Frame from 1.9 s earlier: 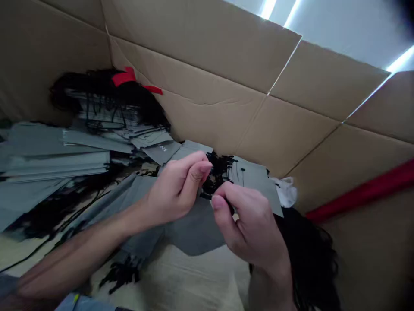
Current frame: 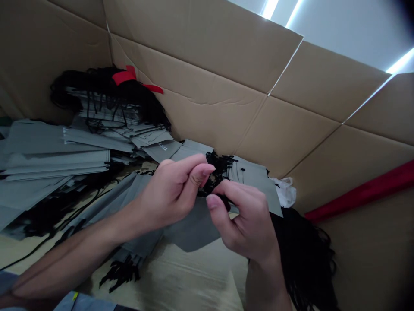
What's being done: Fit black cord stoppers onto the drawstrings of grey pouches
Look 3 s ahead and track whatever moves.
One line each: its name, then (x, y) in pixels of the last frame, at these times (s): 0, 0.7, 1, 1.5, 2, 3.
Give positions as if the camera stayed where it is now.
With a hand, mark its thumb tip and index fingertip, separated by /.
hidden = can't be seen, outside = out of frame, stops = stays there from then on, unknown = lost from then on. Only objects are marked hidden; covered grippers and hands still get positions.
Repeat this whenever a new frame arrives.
grey INTEX drawstring pouch: (193, 230) (185, 268) (178, 274) (173, 275) (176, 271) (170, 264)
left hand: (211, 167)/(200, 191) (215, 176)/(188, 213) (209, 188)/(176, 230) (208, 189)/(173, 232) (220, 174)/(190, 215) unknown
right hand: (206, 200)/(215, 213) (216, 210)/(220, 226) (215, 208)/(216, 230) (214, 218)/(216, 229) (202, 228)/(212, 206) (216, 209)/(202, 215)

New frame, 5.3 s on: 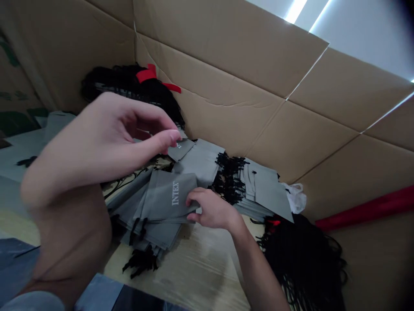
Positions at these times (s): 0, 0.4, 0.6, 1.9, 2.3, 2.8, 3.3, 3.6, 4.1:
grey INTEX drawstring pouch: (168, 196) (169, 197) (172, 199) (165, 204) (164, 200) (156, 200) (152, 211) (166, 218) (166, 218)
grey INTEX drawstring pouch: (199, 161) (199, 161) (199, 161) (199, 161) (199, 161) (199, 161) (199, 161) (199, 161) (208, 159)
left hand: (182, 143)/(177, 141) (196, 142)/(189, 150) (199, 141)/(191, 153) (200, 141)/(195, 151) (198, 140)/(194, 149) (178, 130)/(175, 145) (188, 147)/(177, 161) (204, 171)/(194, 182) (211, 176)/(196, 186)
right hand: (188, 219)/(187, 209) (190, 194)/(196, 194) (191, 197)/(197, 191) (191, 192)/(192, 191) (192, 187)/(196, 186) (187, 192)/(189, 189) (177, 207)/(181, 200) (208, 190)/(203, 176) (205, 181)/(206, 175)

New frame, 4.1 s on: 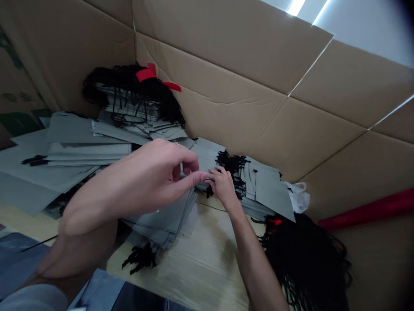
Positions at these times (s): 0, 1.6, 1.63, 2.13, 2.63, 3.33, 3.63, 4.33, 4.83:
left hand: (207, 174)/(193, 183) (238, 184)/(245, 182) (237, 185)/(245, 182) (243, 187)/(249, 186) (228, 193)/(230, 195) (235, 194)/(240, 197) (240, 198)/(240, 204) (241, 198)/(244, 203) (236, 195)/(244, 193)
right hand: (205, 180)/(206, 173) (251, 186)/(253, 185) (252, 186)/(252, 186) (251, 191)/(251, 191) (242, 197)/(241, 197) (248, 195)/(248, 195) (250, 194)/(250, 201) (252, 193)/(254, 198) (260, 191)/(260, 197)

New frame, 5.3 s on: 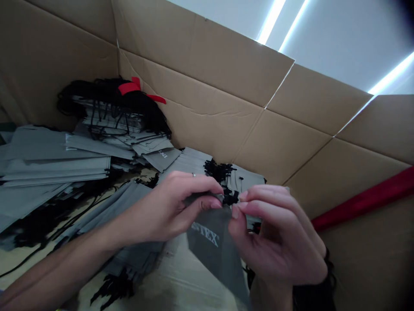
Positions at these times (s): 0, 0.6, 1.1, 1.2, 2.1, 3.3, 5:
grey INTEX drawstring pouch: (213, 246) (198, 267) (185, 267) (186, 267) (192, 282) (199, 263) (205, 249)
left hand: (221, 200)/(223, 202) (209, 225)/(211, 244) (216, 203)/(206, 219) (214, 204)/(207, 216) (210, 224)/(214, 223) (214, 170)/(191, 207) (213, 188)/(197, 214)
right hand: (237, 209)/(243, 207) (223, 234)/(232, 235) (233, 221)/(234, 206) (232, 218)/(236, 214) (215, 223)/(222, 225) (205, 216)/(207, 220) (208, 209)/(222, 231)

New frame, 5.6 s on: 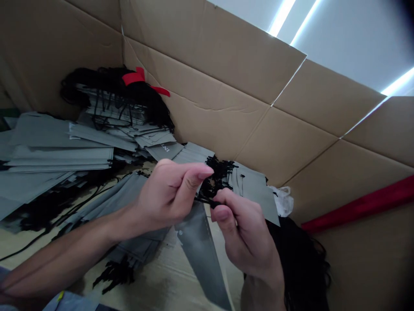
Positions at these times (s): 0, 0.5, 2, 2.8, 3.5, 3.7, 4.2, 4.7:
grey INTEX drawstring pouch: (202, 252) (203, 235) (184, 257) (193, 262) (185, 227) (207, 216) (218, 256) (223, 247)
left hand: (208, 170)/(189, 197) (212, 173)/(197, 193) (218, 191)/(209, 208) (209, 192)/(191, 209) (207, 218)/(216, 207) (212, 194)/(218, 185) (230, 201)/(231, 196) (230, 191)/(234, 192)
right hand: (211, 209)/(221, 226) (223, 205)/(234, 232) (236, 205)/(222, 219) (211, 219)/(218, 242) (230, 186)/(225, 182) (225, 187)/(223, 186) (232, 194)/(242, 189) (233, 194)/(234, 193)

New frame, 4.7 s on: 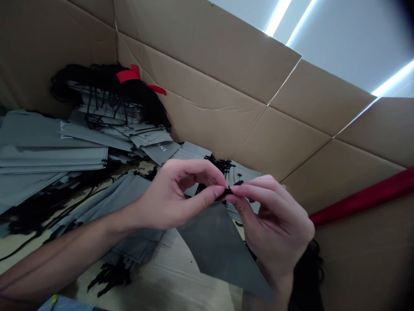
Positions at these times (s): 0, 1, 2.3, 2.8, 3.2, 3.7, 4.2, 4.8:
grey INTEX drawstring pouch: (220, 246) (224, 254) (229, 258) (230, 265) (228, 254) (208, 265) (223, 263) (228, 261)
left hand: (227, 191)/(231, 192) (213, 204)/(221, 207) (214, 203)/(218, 207) (214, 206)/(218, 209) (213, 203)/(216, 207) (215, 201)/(221, 204) (214, 205)/(216, 208) (217, 204)/(222, 207)
right hand: (230, 193)/(231, 193) (226, 205)/(227, 205) (225, 209)/(225, 209) (224, 210)/(228, 209) (223, 206)/(225, 206) (226, 206)/(226, 202) (226, 203)/(227, 207) (233, 206)/(237, 212)

